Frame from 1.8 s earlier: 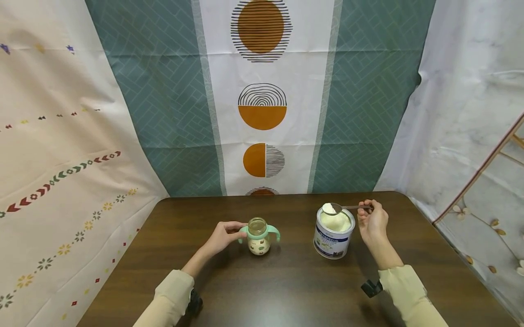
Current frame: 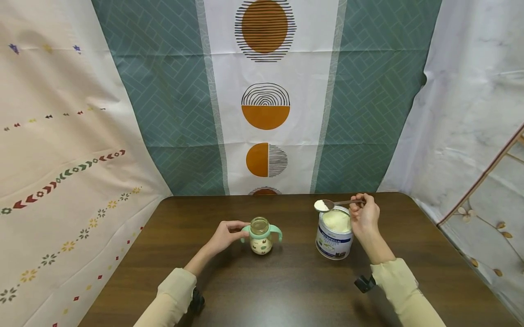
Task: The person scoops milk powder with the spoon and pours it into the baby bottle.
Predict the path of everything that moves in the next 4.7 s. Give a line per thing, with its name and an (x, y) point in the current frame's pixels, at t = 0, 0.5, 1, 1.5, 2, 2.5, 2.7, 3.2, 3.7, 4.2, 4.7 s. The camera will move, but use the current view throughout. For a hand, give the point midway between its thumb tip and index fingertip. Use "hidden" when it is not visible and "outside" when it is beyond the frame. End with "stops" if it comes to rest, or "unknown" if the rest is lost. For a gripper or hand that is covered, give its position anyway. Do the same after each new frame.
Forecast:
metal spoon: (334, 204) (328, 203) (322, 204) (317, 204) (311, 204) (306, 205) (304, 205) (299, 207) (292, 208) (285, 210) (277, 212)
right hand: (360, 195) (353, 194) (345, 194) (339, 194) (333, 194) (327, 193) (326, 193) (320, 195) (313, 196) (305, 198) (297, 200)

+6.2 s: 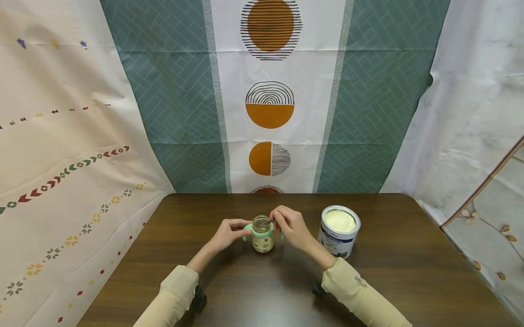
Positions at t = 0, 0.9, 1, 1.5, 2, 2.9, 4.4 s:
metal spoon: (268, 223) (270, 219) (270, 218) (270, 215) (271, 214) (278, 206) (302, 196)
right hand: (270, 218) (276, 211) (277, 210) (281, 204) (285, 200) (299, 193) (326, 185)

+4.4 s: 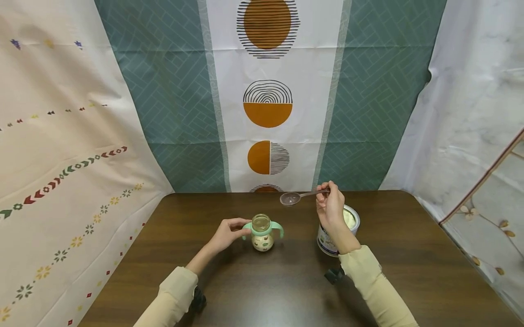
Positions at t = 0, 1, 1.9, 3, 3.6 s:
metal spoon: (300, 195) (327, 193) (347, 199) (348, 213) (344, 215)
right hand: (324, 184) (350, 182) (370, 186) (367, 195) (364, 199)

